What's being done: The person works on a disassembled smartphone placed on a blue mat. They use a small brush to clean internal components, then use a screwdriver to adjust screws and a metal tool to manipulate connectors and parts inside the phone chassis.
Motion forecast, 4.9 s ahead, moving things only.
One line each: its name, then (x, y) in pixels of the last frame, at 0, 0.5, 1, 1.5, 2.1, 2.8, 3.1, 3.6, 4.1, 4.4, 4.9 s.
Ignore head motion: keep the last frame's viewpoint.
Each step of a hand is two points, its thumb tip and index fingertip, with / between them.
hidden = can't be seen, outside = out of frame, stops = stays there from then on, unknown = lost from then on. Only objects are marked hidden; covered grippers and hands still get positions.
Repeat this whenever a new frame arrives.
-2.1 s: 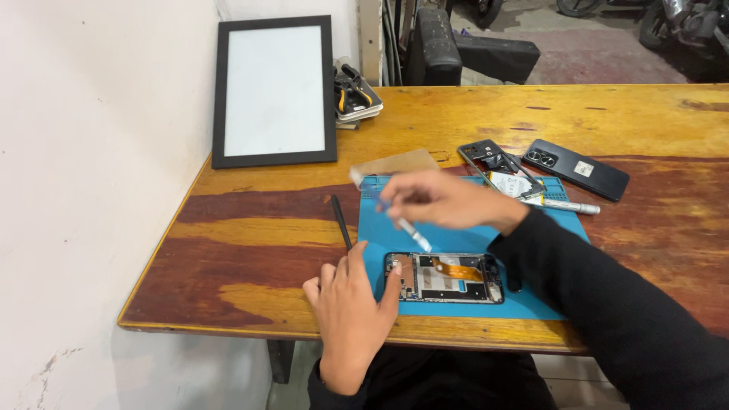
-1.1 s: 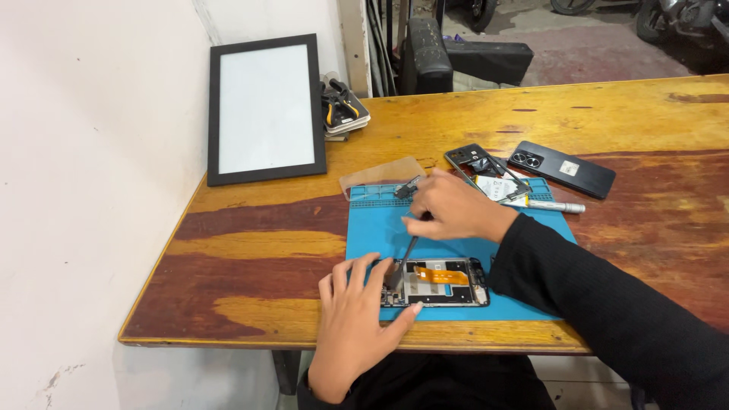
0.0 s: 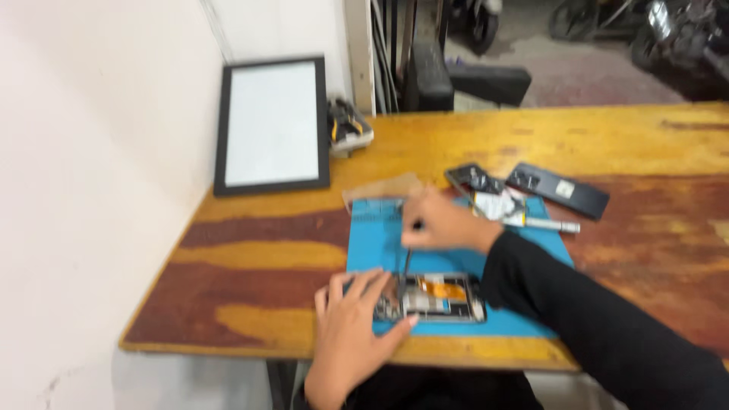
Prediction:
black cleaning brush: (407, 260) (406, 256) (392, 240) (403, 226) (422, 223) stops
open phone chassis with orange flex cable: (429, 297) (429, 297) (429, 297) (429, 297) (429, 297) (420, 286) (419, 287) (418, 287) (420, 287) (417, 285) (427, 284)
left hand: (415, 316)/(386, 271) (413, 314)/(365, 247) (414, 314)/(364, 255) (413, 313)/(369, 260) (414, 314)/(382, 269) (414, 312)/(396, 281) (413, 313)/(395, 281) (411, 315)/(391, 281) (413, 314)/(389, 286) (413, 313)/(390, 285) (413, 311)/(393, 280)
right hand: (404, 235)/(412, 229) (403, 231)/(416, 226) (397, 222)/(408, 219) (403, 211)/(420, 210) (427, 302)/(410, 289) (423, 309)/(406, 291) (422, 308)/(403, 289) (417, 309)/(405, 290) (414, 308)/(403, 285) (413, 305)/(403, 285) (430, 277)/(420, 266)

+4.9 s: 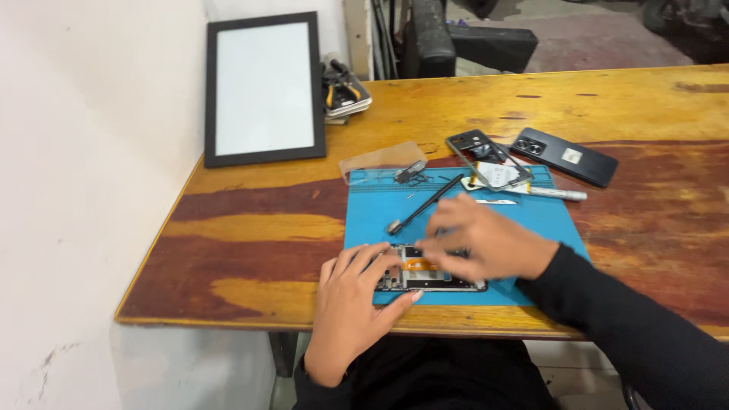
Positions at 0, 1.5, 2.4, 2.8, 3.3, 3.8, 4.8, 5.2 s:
black cleaning brush: (426, 204) (411, 211) (449, 222) stops
blue and silver pry tool: (481, 202) (481, 202) (481, 202) (446, 192) (385, 186) (375, 201) (382, 205) (383, 203)
left hand: (416, 295)/(395, 263) (419, 294)/(364, 247) (421, 295)/(366, 239) (420, 291)/(358, 236) (413, 280)/(368, 252) (411, 279)/(367, 253) (400, 276)/(368, 256) (398, 278)/(369, 257)
right hand: (433, 260)/(422, 249) (412, 214)/(410, 203) (479, 188)/(470, 184) (445, 199)/(446, 191) (387, 171)/(386, 159) (380, 188)/(381, 176) (389, 186)/(379, 183) (390, 187)/(380, 183)

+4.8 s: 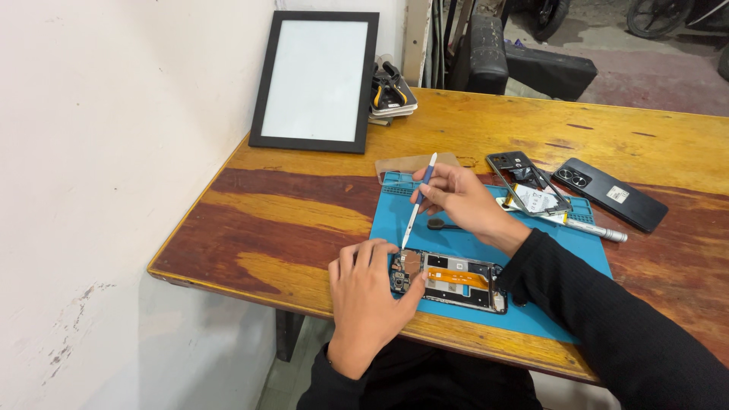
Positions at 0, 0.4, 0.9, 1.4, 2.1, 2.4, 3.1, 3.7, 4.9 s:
black cleaning brush: (452, 227) (452, 227) (452, 227) (452, 227) (457, 234) (441, 244) (443, 246) (452, 255) (462, 246)
blue and silver pry tool: (418, 202) (419, 200) (422, 206) (438, 182) hidden hidden hidden hidden hidden
left hand: (422, 276)/(393, 251) (420, 277)/(393, 252) (420, 278)/(393, 251) (421, 276)/(394, 250) (422, 278)/(395, 243) (423, 278)/(391, 241) (432, 277)/(391, 241) (447, 299)/(395, 247) (446, 299)/(396, 248)
right hand: (424, 186)/(414, 182) (424, 187)/(414, 182) (427, 189)/(421, 188) (443, 162)/(435, 161) (458, 231)/(459, 237) (440, 242)/(446, 239) (431, 255)/(439, 253) (429, 271)/(440, 272) (456, 263)/(467, 268)

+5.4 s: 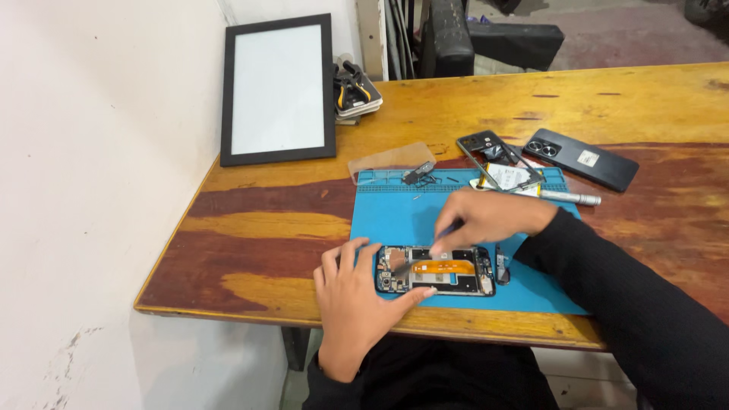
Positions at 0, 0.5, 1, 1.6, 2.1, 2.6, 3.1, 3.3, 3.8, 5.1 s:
black cleaning brush: (433, 245) (467, 219) (498, 199) (451, 210) (476, 205) stops
open phone chassis with orange flex cable: (435, 270) (433, 272) (429, 271) (452, 280) stops
left hand: (430, 294)/(374, 252) (427, 293)/(374, 249) (424, 292)/(373, 250) (436, 312)/(389, 264) stops
right hand: (433, 257)/(438, 253) (467, 226)/(480, 220) (503, 209)/(521, 207) (439, 229)/(434, 214) (424, 260)/(423, 252) (425, 262)/(421, 252) (425, 268)/(409, 258) (421, 267)/(403, 255) (421, 266)/(407, 259) (413, 260)/(407, 254)

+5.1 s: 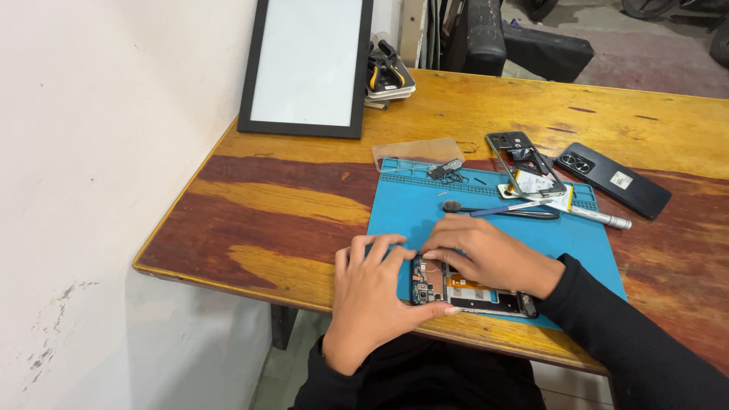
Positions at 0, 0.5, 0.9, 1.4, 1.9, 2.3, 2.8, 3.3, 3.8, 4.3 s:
right hand: (432, 259)/(425, 252) (440, 264)/(424, 251) (440, 264)/(424, 253) (451, 266)/(425, 253) (447, 272)/(428, 254) (448, 262)/(431, 255) (442, 261)/(429, 249) (444, 265)/(427, 249) (444, 263)/(428, 253) (449, 273)/(424, 251)

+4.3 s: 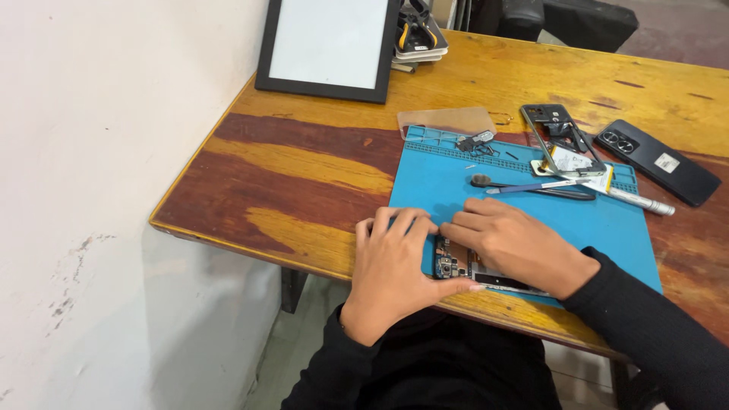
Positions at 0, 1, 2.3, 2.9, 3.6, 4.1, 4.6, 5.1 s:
left hand: (478, 290)/(428, 233) (473, 287)/(444, 230) (471, 288)/(443, 230) (472, 287)/(443, 230) (472, 280)/(432, 235) (471, 281)/(436, 225) (468, 281)/(440, 227) (469, 281)/(442, 227)
right hand: (469, 254)/(444, 229) (492, 210)/(479, 200) (481, 232)/(473, 230) (474, 234)/(471, 232) (474, 234)/(471, 229) (445, 229)/(441, 230) stops

